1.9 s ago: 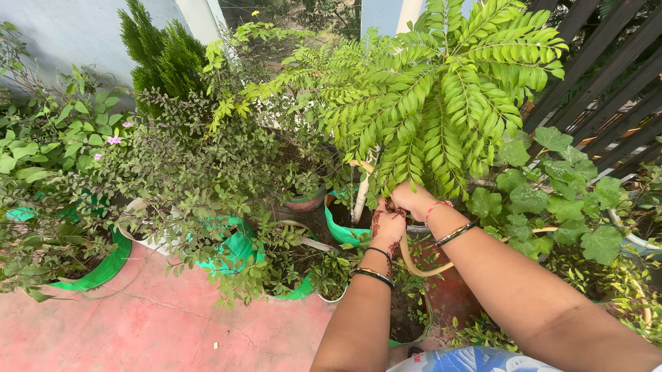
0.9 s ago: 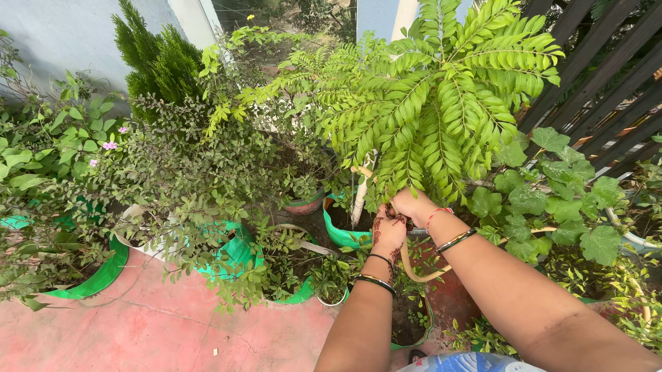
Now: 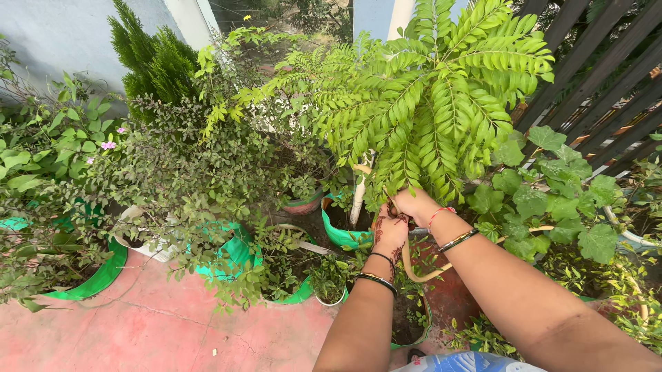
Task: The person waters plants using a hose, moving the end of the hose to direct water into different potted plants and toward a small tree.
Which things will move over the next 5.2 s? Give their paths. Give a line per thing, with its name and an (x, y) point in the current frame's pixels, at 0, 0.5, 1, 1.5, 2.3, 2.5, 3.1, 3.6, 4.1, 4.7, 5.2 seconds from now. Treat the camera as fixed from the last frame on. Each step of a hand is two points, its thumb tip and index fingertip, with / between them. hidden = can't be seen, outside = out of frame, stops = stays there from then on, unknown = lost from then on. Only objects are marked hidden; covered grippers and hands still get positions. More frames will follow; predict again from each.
yellow garden hose: (410, 273) (408, 272) (408, 272) (409, 271) (407, 269) (408, 267) (407, 260) (409, 260) (413, 253) stops
left hand: (407, 212)/(397, 205) (400, 218)/(387, 195) (400, 217)/(388, 197) (403, 214)/(387, 195) (401, 214)/(384, 197) (400, 210)/(387, 194) (397, 202)/(389, 195) (397, 208)/(392, 196) (398, 199)/(395, 188) (394, 203)/(393, 204) (401, 204)/(398, 210)
right hand: (394, 199)/(389, 205) (394, 206)/(390, 206) (392, 202)/(389, 199) (394, 202)/(389, 198) (392, 206)/(388, 205) (390, 200)/(386, 202) (387, 200)/(385, 199) (389, 197)/(386, 196) (402, 187)/(391, 184) stops

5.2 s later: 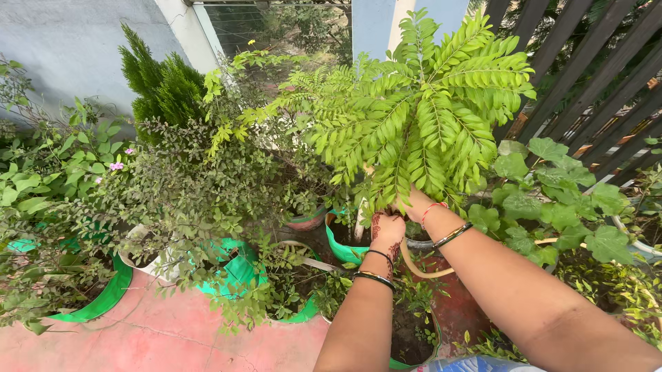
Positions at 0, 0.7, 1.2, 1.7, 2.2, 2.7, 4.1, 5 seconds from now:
yellow garden hose: (413, 269) (410, 279) (407, 285) (405, 288) (406, 289) (405, 288) (413, 276) (412, 277)
left hand: (400, 219)/(398, 225) (397, 229)/(399, 229) (399, 225)/(384, 212) (399, 230)/(383, 215) (403, 229)/(397, 226) (401, 229)/(393, 218) (404, 219)/(404, 222) (405, 217)/(393, 216)
right hand: (403, 202)/(389, 197) (393, 211)/(388, 206) (381, 203)/(376, 193) (399, 220)/(382, 209) (389, 216)/(387, 213) (387, 219)/(388, 221) (416, 210)/(410, 195) (393, 198)/(400, 192)

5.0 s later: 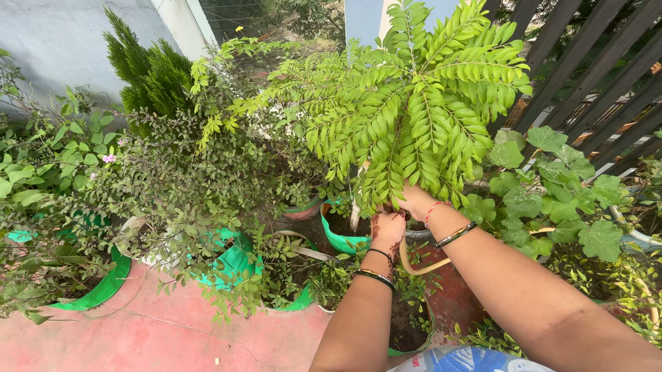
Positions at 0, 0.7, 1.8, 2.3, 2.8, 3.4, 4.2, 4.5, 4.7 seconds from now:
yellow garden hose: (408, 269) (404, 274) (402, 275) (404, 276) (408, 276) (413, 279) (356, 244) (304, 222) (280, 214)
left hand: (401, 208)/(389, 207) (394, 224)/(394, 224) (395, 217)/(394, 225) (397, 215)/(392, 207) (407, 215)/(396, 201) (411, 217)/(392, 203) (325, 196)/(308, 169) (285, 180)/(275, 155) (259, 164)/(255, 151)
right hand: (389, 188)/(396, 182) (408, 214)/(385, 196) (384, 202)/(382, 202) (384, 201)/(381, 206) (385, 195)/(384, 201) (392, 197)/(386, 198) (305, 167)/(301, 162) (262, 149)/(259, 145) (243, 142)/(242, 139)

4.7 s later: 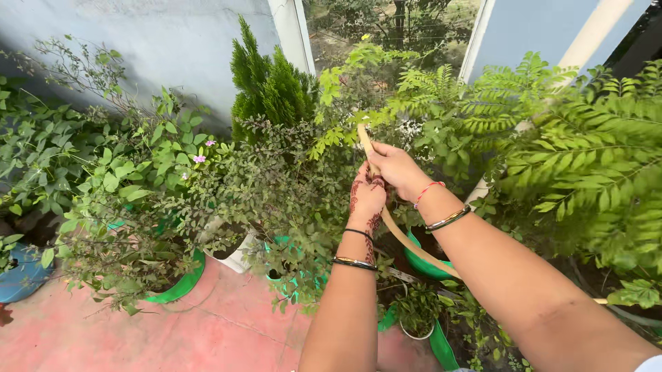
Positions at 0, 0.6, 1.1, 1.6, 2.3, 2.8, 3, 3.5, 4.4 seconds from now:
yellow garden hose: (400, 237) (395, 232) (394, 224) (384, 206) (381, 204) (382, 201) (379, 197) (377, 204) (599, 364)
left hand: (379, 178)/(370, 162) (369, 163)/(369, 157) (370, 160)/(369, 151) (366, 154)/(364, 146) (365, 155)/(366, 148) (363, 156)/(360, 147) (356, 147)/(358, 139) (323, 134)/(321, 126) (467, 219)/(473, 225)
right hand: (370, 154)/(363, 150) (368, 152)/(359, 145) (375, 152)/(363, 138) (366, 144)/(356, 134) (363, 146)/(353, 136) (367, 147)/(358, 144) (376, 174)/(364, 177) (419, 242)/(434, 250) outside

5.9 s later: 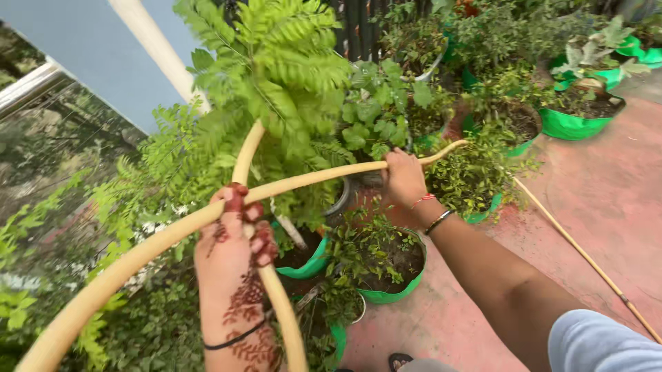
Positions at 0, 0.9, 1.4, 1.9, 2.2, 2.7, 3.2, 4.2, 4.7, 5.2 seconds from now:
yellow garden hose: (300, 181) outside outside outside outside outside outside outside outside (173, 371)
left hand: (235, 195)/(244, 194) outside outside outside outside outside outside (125, 338)/(109, 308) (106, 311)/(90, 284) (118, 306)/(102, 281)
right hand: (382, 168)/(385, 163) (166, 325)/(182, 319) outside/(118, 363) outside outside outside outside (79, 297)/(83, 302) (54, 279)/(61, 279) (77, 269)/(82, 273)

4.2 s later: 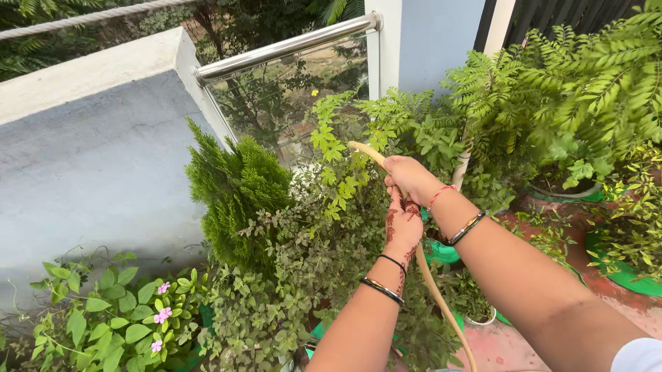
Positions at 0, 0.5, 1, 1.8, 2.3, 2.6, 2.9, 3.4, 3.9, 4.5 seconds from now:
yellow garden hose: (427, 277) (409, 253) (411, 251) (405, 247) stops
left hand: (412, 202)/(400, 181) (399, 181)/(388, 162) (401, 184)/(390, 164) (392, 185)/(388, 164) (391, 183)/(382, 164) (392, 182)/(384, 163) (392, 183)/(384, 164) (393, 183)/(385, 162) (392, 183)/(387, 162) (395, 185)/(391, 166)
right hand: (387, 164)/(383, 170) (376, 147)/(371, 151) (380, 150)/(376, 155) (375, 149)/(370, 155) (372, 142)/(367, 145) (372, 142)/(367, 145) (373, 143)/(367, 146) (375, 143)/(369, 148) stops

